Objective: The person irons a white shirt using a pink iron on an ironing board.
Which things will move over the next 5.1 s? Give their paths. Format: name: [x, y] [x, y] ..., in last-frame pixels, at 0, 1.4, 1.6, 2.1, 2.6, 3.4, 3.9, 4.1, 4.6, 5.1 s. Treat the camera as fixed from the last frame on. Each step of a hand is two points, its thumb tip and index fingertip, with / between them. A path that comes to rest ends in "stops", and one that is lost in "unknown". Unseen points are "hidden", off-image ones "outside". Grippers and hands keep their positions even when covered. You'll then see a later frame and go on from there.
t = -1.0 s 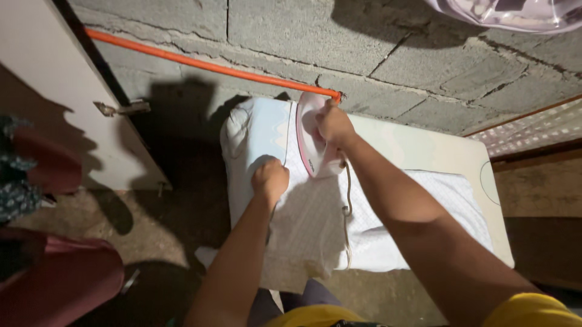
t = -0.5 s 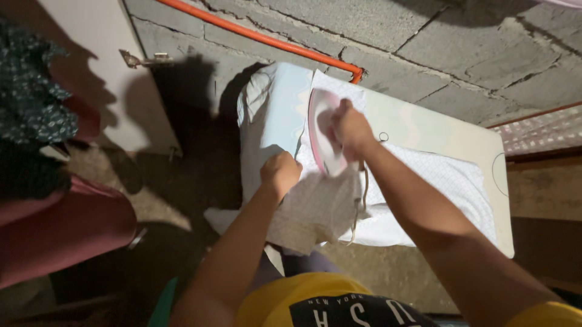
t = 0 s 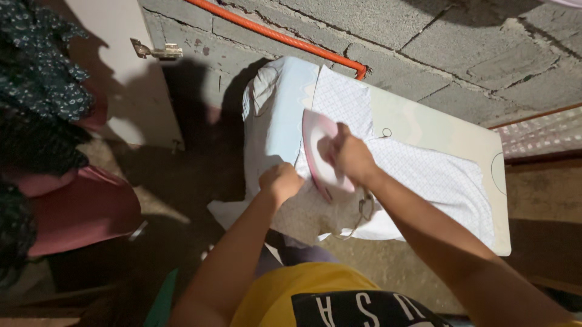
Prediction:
pink and white iron: [325, 153] [299, 178] [310, 156] [327, 173] [318, 167] [336, 158] [336, 147] [335, 119] [346, 158] [346, 102]
white patterned shirt: [364, 182] [362, 202] [365, 201] [365, 198] [364, 193] [364, 192] [363, 190] [364, 188] [360, 190] [363, 183]
left hand: [297, 180]/[289, 179] [269, 198]/[258, 196] [269, 202]/[257, 198] [271, 184]/[263, 185] [270, 189]/[263, 191] [296, 167]/[291, 166] [297, 171]/[291, 173] [299, 171]/[294, 175] [296, 147]/[292, 150] [296, 147]/[292, 150]
right hand: [330, 148]/[338, 126] [307, 173]/[300, 156] [319, 152]/[318, 133] [336, 168]/[329, 146] [328, 164]/[318, 144] [341, 153]/[341, 135] [342, 141]/[347, 127] [339, 110]/[348, 94] [348, 147]/[358, 141] [349, 90]/[359, 80]

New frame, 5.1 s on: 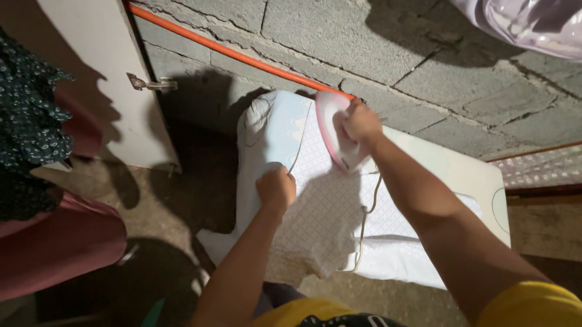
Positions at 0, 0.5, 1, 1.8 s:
pink and white iron: [340, 130] [467, 187] [486, 247] [503, 268]
white patterned shirt: [356, 213] [354, 217] [359, 222] [484, 261]
left hand: [289, 174]/[285, 176] [268, 208]/[258, 198] [251, 248]/[249, 249] outside
right hand: [343, 119]/[353, 109] [479, 186]/[474, 184] [504, 253]/[502, 252] [517, 271]/[514, 277]

